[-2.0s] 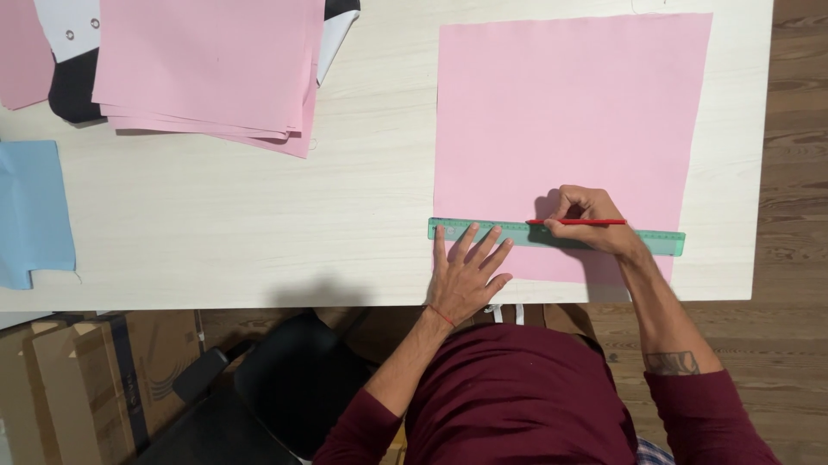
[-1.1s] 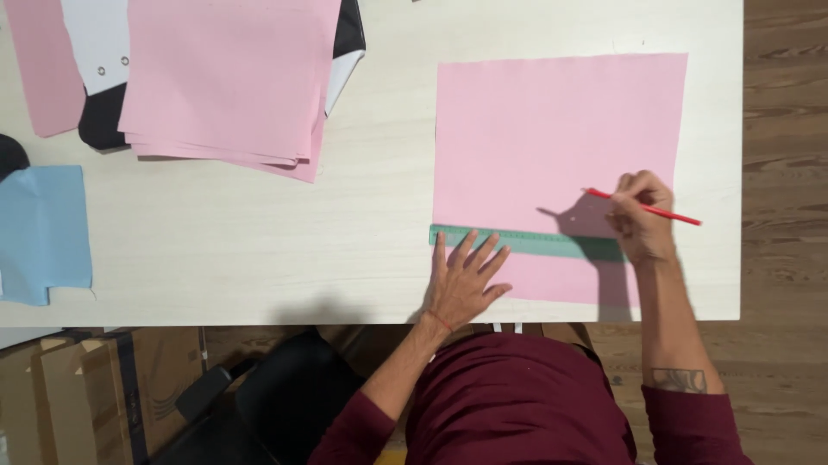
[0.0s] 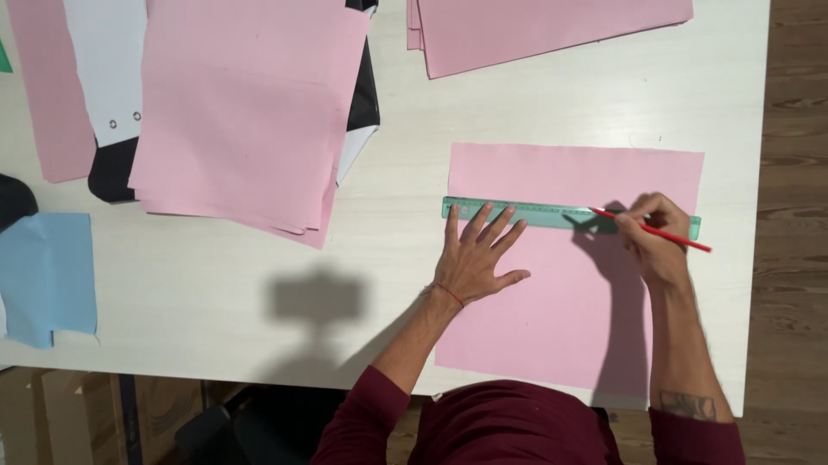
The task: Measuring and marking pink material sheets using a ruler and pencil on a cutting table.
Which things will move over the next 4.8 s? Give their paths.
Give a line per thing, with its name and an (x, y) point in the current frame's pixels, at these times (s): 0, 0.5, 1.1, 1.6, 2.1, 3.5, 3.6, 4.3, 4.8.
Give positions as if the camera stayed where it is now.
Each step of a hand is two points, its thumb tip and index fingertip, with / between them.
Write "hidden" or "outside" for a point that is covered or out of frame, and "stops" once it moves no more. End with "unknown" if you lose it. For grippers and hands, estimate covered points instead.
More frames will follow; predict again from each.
green transparent ruler: (568, 217) (570, 218) (571, 217) (567, 233) (519, 269) (524, 254) stops
red pencil: (649, 229) (595, 201) (592, 203) (609, 185) (634, 220) (592, 190) (592, 189) (593, 189) (562, 166)
left hand: (530, 275)/(523, 219) (526, 272)/(523, 224) (526, 271)/(524, 223) (525, 275)/(519, 230) (517, 294)/(518, 236) (516, 293)/(531, 217) stops
right hand: (619, 218)/(633, 221) (562, 204)/(571, 204) (561, 206)/(568, 204) (574, 182)/(583, 180) (610, 208)/(621, 211) (585, 180)/(592, 178) (584, 179)/(591, 177) (586, 180)/(593, 178) (555, 158)/(561, 157)

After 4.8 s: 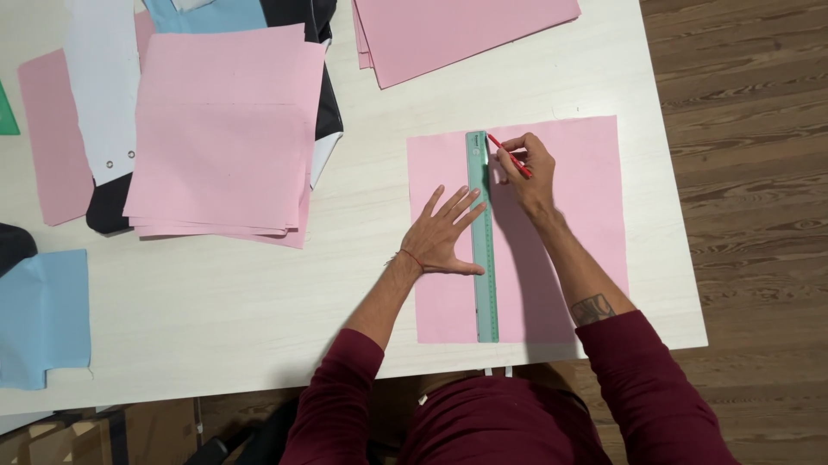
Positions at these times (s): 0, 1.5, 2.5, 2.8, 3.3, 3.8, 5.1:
green transparent ruler: (483, 235) (363, 254) (367, 245) stops
red pencil: (508, 155) (635, 297) (643, 263) (679, 252) (680, 244) (680, 241) (687, 223)
pink material sheet: (519, 232) (519, 232) (519, 218) (201, 67) (237, 247) (152, 174) (12, 33)
left hand: (485, 274)/(486, 204) (401, 283)/(381, 246) (455, 166)/(444, 192) (198, 154)/(239, 179) (263, 152)/(270, 145) (255, 154)/(267, 165) outside
right hand: (501, 149)/(506, 148) (656, 270)/(615, 294) (675, 238)/(629, 259) (714, 229)/(666, 249) (711, 223)/(662, 235) (714, 225)/(664, 231) (719, 213)/(678, 212)

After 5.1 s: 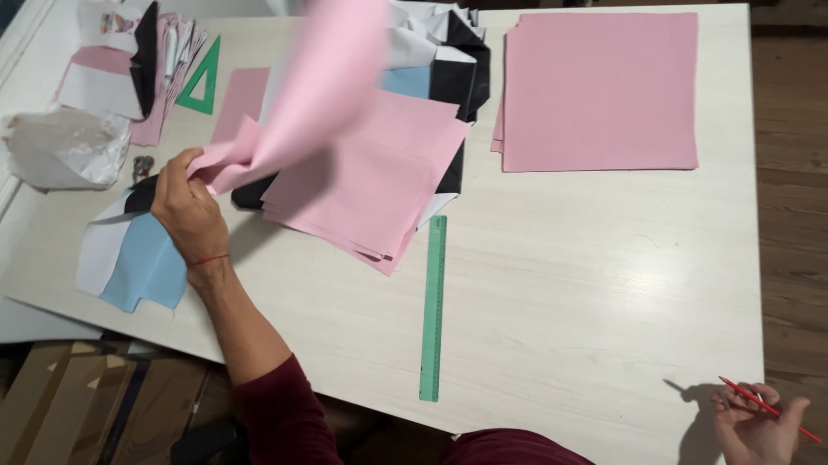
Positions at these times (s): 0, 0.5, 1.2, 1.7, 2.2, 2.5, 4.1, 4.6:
red pencil: (771, 411) (781, 419) (800, 445) (807, 453) outside outside hidden (780, 399)
pink material sheet: (317, 84) (361, 222) (320, 158) (360, 169) stops
pink material sheet: (603, 89) (603, 89) (603, 89) (603, 89) (603, 89) (613, 98) (639, 332) (593, 323)
left hand: (192, 182)/(198, 152) (331, 163)/(330, 164) (356, 210)/(361, 199) (405, 218)/(410, 214) (558, 188)/(552, 153) (561, 184)/(562, 155) (528, 239)/(541, 229) (502, 246)/(508, 241)
right hand: (810, 413)/(763, 395) (824, 419)/(778, 406) outside/(808, 442) outside/(801, 437) outside outside unknown

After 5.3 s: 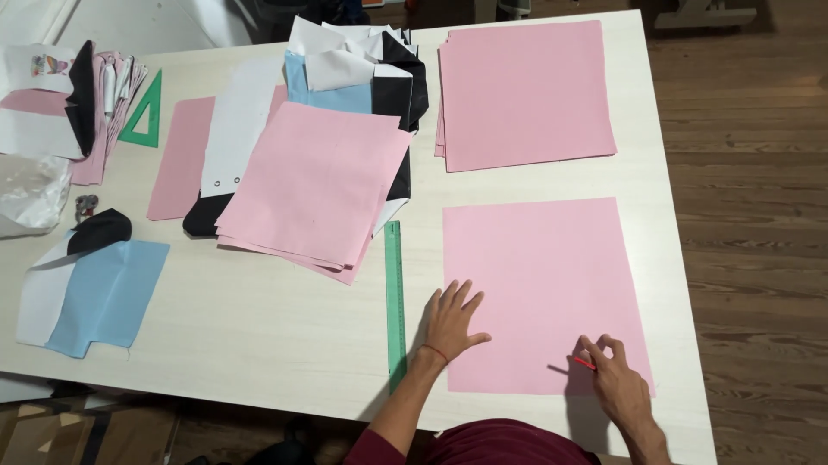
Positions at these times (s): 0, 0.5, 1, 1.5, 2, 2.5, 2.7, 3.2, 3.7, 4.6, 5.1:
green transparent ruler: (395, 306) (397, 313) (395, 310) (456, 305) (534, 340) (533, 359) (520, 355) (506, 338) (505, 334) (514, 333) (513, 338)
red pencil: (600, 369) (618, 374) (619, 381) (580, 366) (595, 376) (606, 384) (599, 379) (610, 373) (625, 386) stops
pink material sheet: (541, 294) (522, 306) (518, 310) (511, 308) stops
left hand: (490, 338)/(479, 293) (408, 324)/(388, 299) (389, 337)/(385, 326) (470, 323)/(460, 307) (467, 318)/(465, 308) (439, 346)/(422, 328) (434, 348)/(419, 332) (430, 339)/(416, 325) (424, 339)/(411, 326) stops
right hand: (595, 359)/(585, 342) (611, 365)/(604, 343) (612, 375)/(600, 352) (541, 361)/(544, 330) (571, 377)/(569, 342) (588, 387)/(577, 355) (579, 384)/(569, 353) (575, 358)/(585, 336) (588, 357)/(611, 346) stops

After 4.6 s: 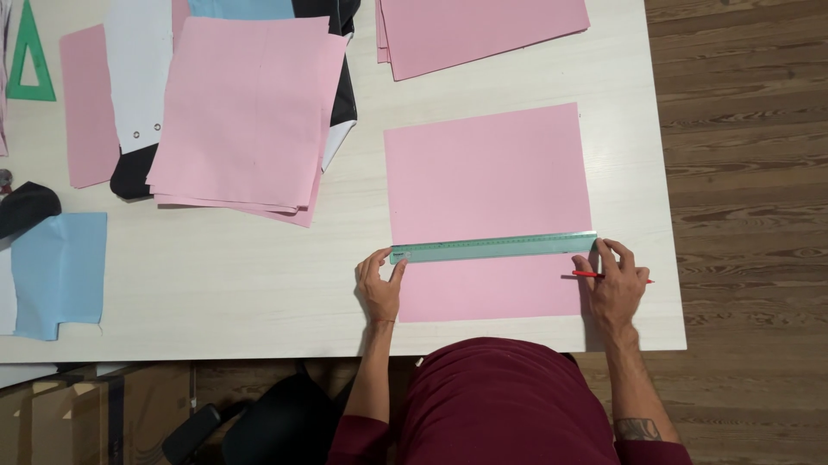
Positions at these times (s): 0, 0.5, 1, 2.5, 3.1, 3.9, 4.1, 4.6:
red pencil: (612, 276) (611, 278) (611, 280) (502, 235) stops
left hand: (406, 261)/(392, 251) (406, 263)/(390, 253) (405, 263)/(389, 254) (451, 303)/(437, 267) stops
right hand: (572, 252)/(597, 238) (572, 253)/(595, 239) (572, 255)/(596, 240) (477, 244)/(485, 240) (484, 245)/(492, 243) stops

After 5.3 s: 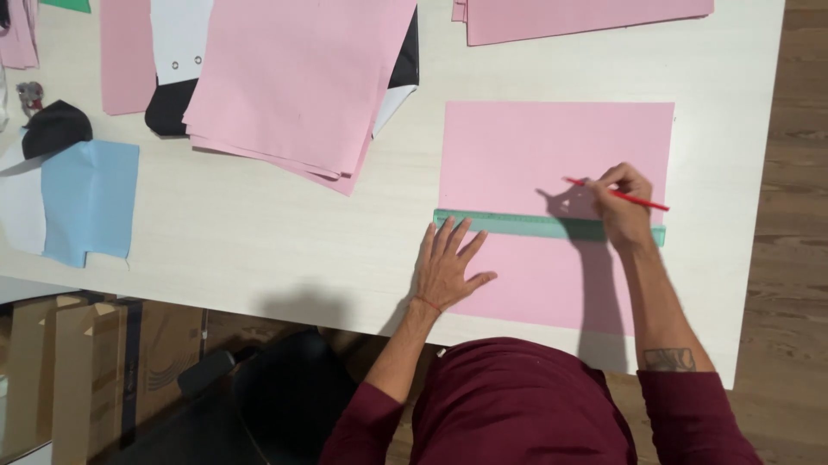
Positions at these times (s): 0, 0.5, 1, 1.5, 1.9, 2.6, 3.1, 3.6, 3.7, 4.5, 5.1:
green transparent ruler: (549, 227) (555, 158) (560, 156) (559, 157) (560, 158) (558, 159) (529, 206) (518, 187) stops
red pencil: (617, 194) (623, 155) (623, 147) (581, 143) (579, 145) (575, 143) (623, 117) (636, 158) (636, 160) (624, 157) (554, 109)
left hand: (495, 273)/(484, 231) (506, 214)/(493, 167) (510, 217)/(495, 164) (509, 216)/(495, 167) (509, 216)/(494, 167) (507, 216)/(492, 168) (497, 213)/(476, 176) (517, 203)/(520, 133) stops
right hand: (583, 178)/(599, 184) (591, 142)/(609, 147) (595, 140)/(608, 139) (553, 148)/(562, 145) (551, 150)/(561, 148) (546, 147)/(556, 146) (593, 107)/(608, 108) (609, 148)/(619, 147) (608, 149)/(619, 148) (604, 147)/(611, 144) (550, 110)/(551, 102)

